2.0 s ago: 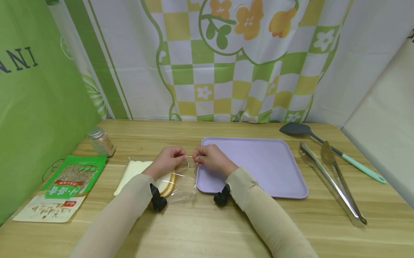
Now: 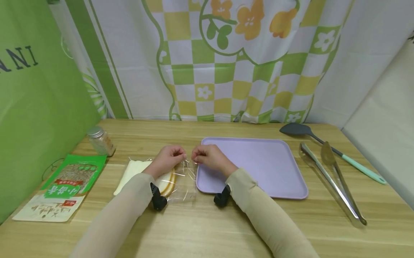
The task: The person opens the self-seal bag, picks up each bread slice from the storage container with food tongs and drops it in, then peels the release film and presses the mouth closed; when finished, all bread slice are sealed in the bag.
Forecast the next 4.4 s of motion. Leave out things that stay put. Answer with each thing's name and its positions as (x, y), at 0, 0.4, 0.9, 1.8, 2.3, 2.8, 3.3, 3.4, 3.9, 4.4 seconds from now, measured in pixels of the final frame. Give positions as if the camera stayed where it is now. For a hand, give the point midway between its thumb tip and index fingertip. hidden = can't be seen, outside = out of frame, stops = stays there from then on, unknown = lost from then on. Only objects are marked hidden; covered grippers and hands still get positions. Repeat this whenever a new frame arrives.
thin clear release film strip: hidden (195, 175) (198, 173) (207, 180) (211, 185) (214, 191) (223, 194) (226, 194) (245, 208) (258, 211)
left hand: (189, 157) (187, 156) (188, 155) (185, 151) stops
right hand: (197, 159) (201, 160) (214, 164) (234, 177) (243, 188) (254, 192) (267, 192) (269, 194) (280, 192) (295, 203)

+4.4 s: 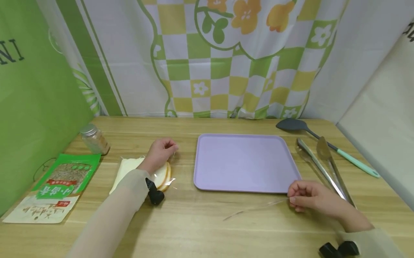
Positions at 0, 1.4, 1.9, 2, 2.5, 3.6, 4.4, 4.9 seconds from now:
clear self-seal bag with bread slices: (148, 176) (148, 177) (154, 169) (156, 167) (160, 162) (191, 152) (220, 158) (214, 154)
thin clear release film strip: (256, 208) (267, 209) stops
left hand: (181, 148) (180, 146) (171, 129) (168, 124) (162, 116) (179, 105) (178, 121) (173, 120)
right hand: (291, 198) (301, 178) (276, 170) (268, 170) (254, 169) (237, 138) (251, 115) (252, 115)

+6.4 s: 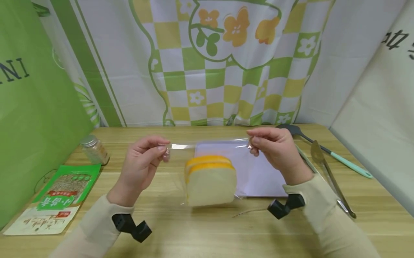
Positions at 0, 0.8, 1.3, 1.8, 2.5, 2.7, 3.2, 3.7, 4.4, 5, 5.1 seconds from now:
clear self-seal bag with bread slices: (210, 178) (213, 183) (213, 181) (212, 179) (208, 174) (208, 174) (205, 176) (202, 175) (204, 170) (158, 182) (155, 180)
left hand: (170, 145) (171, 152) (170, 155) (176, 159) (202, 144) (209, 143) (205, 142) (190, 145) (164, 140) (116, 145) (116, 143)
right hand: (254, 137) (260, 147) (262, 146) (259, 149) (253, 137) (237, 138) (215, 156) (241, 161) (241, 140) (192, 150) (187, 150)

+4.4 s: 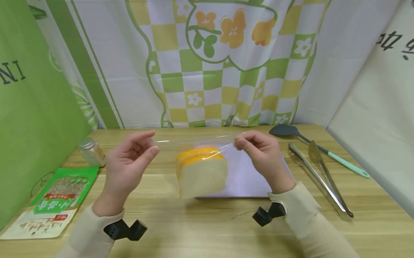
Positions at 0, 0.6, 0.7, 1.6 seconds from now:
clear self-seal bag with bread slices: (202, 171) (156, 184) (153, 182) (161, 175)
left hand: (161, 142) (114, 147) (114, 145) (145, 148)
right hand: (238, 141) (189, 151) (184, 151) (192, 150)

